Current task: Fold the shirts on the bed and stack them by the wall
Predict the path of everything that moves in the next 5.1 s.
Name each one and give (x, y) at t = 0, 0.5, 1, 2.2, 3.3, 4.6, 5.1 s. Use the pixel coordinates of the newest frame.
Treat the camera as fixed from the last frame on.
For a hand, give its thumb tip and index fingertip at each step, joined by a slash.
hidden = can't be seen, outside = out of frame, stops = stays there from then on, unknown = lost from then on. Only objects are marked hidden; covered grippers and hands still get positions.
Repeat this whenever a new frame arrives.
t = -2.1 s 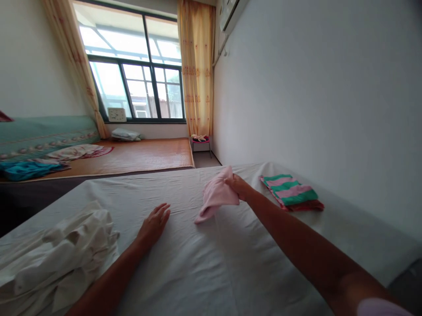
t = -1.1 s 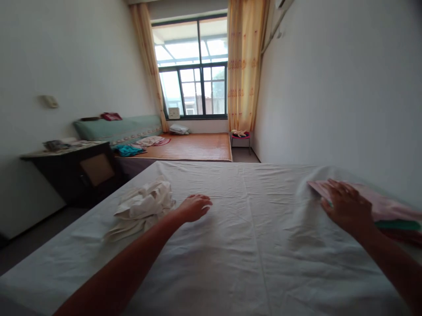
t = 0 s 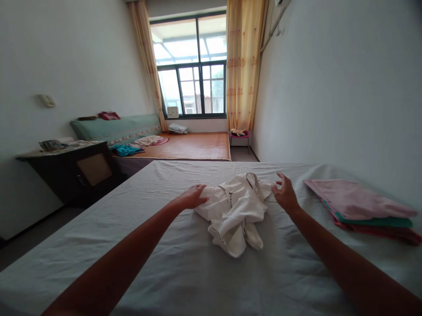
white cartoon-print T-shirt: (236, 211) (232, 199) (248, 191) (244, 212) (239, 134) (237, 211) (234, 194)
left hand: (210, 197)/(208, 185) (199, 169)/(198, 169) (201, 170)/(202, 167) (184, 211)/(185, 213) (197, 111)/(196, 113) (180, 203)/(184, 203) (190, 188)/(188, 179)
right hand: (267, 186)/(272, 175) (266, 180)/(264, 173) (290, 167)/(290, 161) (300, 182)/(296, 184) (302, 110)/(302, 107) (291, 215)/(288, 221) (287, 201)/(284, 199)

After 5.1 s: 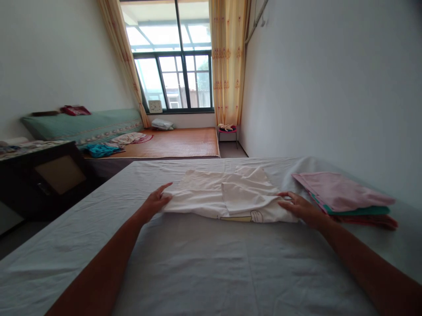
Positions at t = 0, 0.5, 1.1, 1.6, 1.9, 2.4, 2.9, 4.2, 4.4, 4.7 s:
white cartoon-print T-shirt: (226, 197) (229, 202) (233, 205) (232, 206) (234, 205) (231, 213) (226, 212) (224, 202) (224, 202) (227, 203)
left hand: (174, 195)/(172, 183) (177, 210)/(181, 197) (177, 210)/(181, 199) (174, 203)/(173, 196) (176, 205)/(178, 194) (175, 198)/(176, 194) (192, 181)/(192, 173) (186, 184)/(186, 178) (196, 189)/(201, 184) (229, 203)/(237, 197)
right hand: (280, 201)/(277, 197) (279, 212)/(274, 205) (288, 216)/(291, 220) (295, 219)/(309, 227) (296, 226)/(303, 227) (286, 196)/(294, 204) (251, 169)/(257, 175) (252, 180)/(250, 174) (261, 203)/(251, 199) (264, 211)/(261, 211)

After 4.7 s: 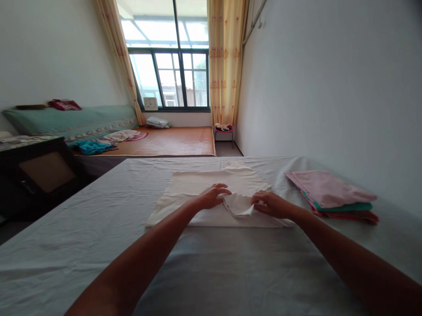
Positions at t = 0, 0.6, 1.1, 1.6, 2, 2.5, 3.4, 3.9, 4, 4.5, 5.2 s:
left hand: (223, 200)/(231, 195) (235, 186)/(231, 177) (232, 186)/(236, 183) (229, 188)/(234, 187) (238, 193)/(244, 192) (243, 199)/(245, 191) (170, 205)/(168, 201) (164, 207)/(166, 191) (163, 209)/(165, 193) (177, 209)/(182, 198) (182, 173)/(184, 172)
right hand: (256, 207)/(254, 207) (258, 183)/(256, 178) (264, 187)/(259, 184) (266, 187)/(261, 187) (257, 190)/(252, 191) (248, 197)/(242, 190) (251, 198)/(246, 189) (251, 198)/(246, 190) (251, 198)/(246, 189) (255, 227)/(242, 214) (240, 167)/(246, 168)

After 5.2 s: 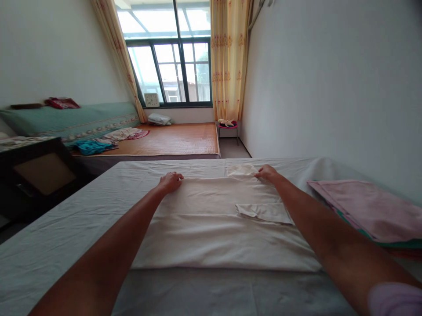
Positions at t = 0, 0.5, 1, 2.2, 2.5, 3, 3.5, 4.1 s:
white cartoon-print T-shirt: (221, 219) (226, 237) (229, 249) (223, 268) (225, 277) (225, 277) (237, 264) (314, 304)
left hand: (180, 182)/(182, 180) (161, 211)/(169, 209) (149, 224)/(163, 224) (256, 230)/(262, 216) (255, 239)/(260, 231) (211, 218)/(205, 205) (155, 223)/(152, 215) (197, 211)/(198, 202)
right hand: (251, 174)/(257, 174) (278, 209)/(271, 204) (293, 231)/(286, 230) (289, 221)/(275, 207) (280, 245)/(266, 225) (285, 242)/(272, 222) (291, 237)/(278, 221) (319, 221)/(306, 215)

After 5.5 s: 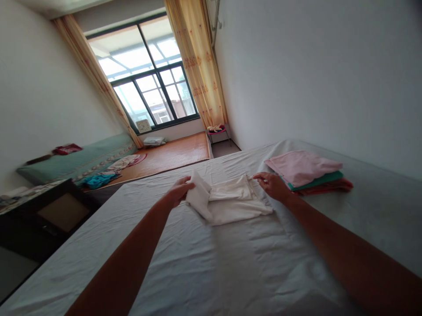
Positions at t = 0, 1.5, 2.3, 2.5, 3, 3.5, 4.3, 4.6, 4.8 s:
white cartoon-print T-shirt: (228, 199) (231, 201) (217, 204) (216, 202) (291, 157) (292, 170) (308, 170) (306, 166) (309, 164)
light pink shirt: (303, 167) (303, 167) (303, 167) (303, 167) (303, 167) (303, 167) (280, 169) (277, 170) (280, 166)
green and pink striped shirt: (318, 181) (318, 181) (318, 181) (318, 181) (318, 181) (318, 181) (293, 186) (285, 183) (286, 170)
bright red shirt: (307, 192) (307, 192) (307, 192) (307, 192) (307, 192) (307, 192) (296, 191) (307, 187) (323, 182)
left hand: (199, 186)/(198, 181) (228, 210)/(231, 195) (221, 218)/(226, 205) (218, 212)/(223, 200) (217, 207)/(222, 199) (219, 207)/(224, 200) (231, 198)/(237, 196) (262, 189)/(266, 185) (285, 173)/(287, 167)
right hand: (259, 181)/(252, 180) (247, 190)/(246, 180) (232, 195)/(234, 193) (230, 194)/(232, 187) (301, 150)/(301, 146) (291, 160)/(285, 156) (322, 156)/(323, 162) (325, 153)/(321, 164) (318, 149)/(304, 162)

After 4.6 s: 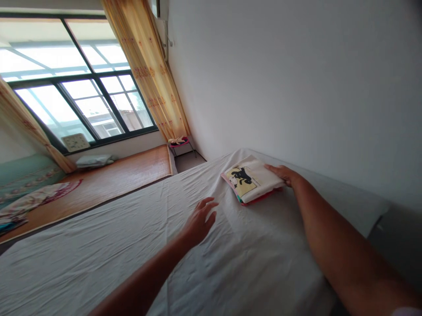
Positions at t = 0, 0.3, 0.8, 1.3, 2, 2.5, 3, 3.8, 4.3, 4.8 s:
white cartoon-print T-shirt: (252, 180) (251, 181) (231, 183) (117, 258) outside outside outside hidden hidden hidden
light pink shirt: (231, 185) (232, 182) (235, 173) (112, 247) outside hidden hidden hidden hidden hidden
green and pink striped shirt: (239, 198) (236, 185) (231, 157) (123, 240) outside outside outside outside outside hidden
rust orange shirt: hidden hidden hidden (157, 272) outside outside outside outside outside outside
bright red shirt: (256, 199) (264, 195) (249, 177) (138, 249) outside outside (57, 312) stops
left hand: (214, 213)/(219, 207) (234, 192)/(236, 184) (230, 195)/(227, 177) (110, 268)/(108, 248) outside outside outside outside outside unknown
right hand: (264, 165)/(264, 174) (258, 163)/(250, 176) (244, 178)/(238, 174) (154, 216)/(144, 219) outside outside/(0, 287) outside outside/(3, 253) (11, 266)/(27, 256) outside

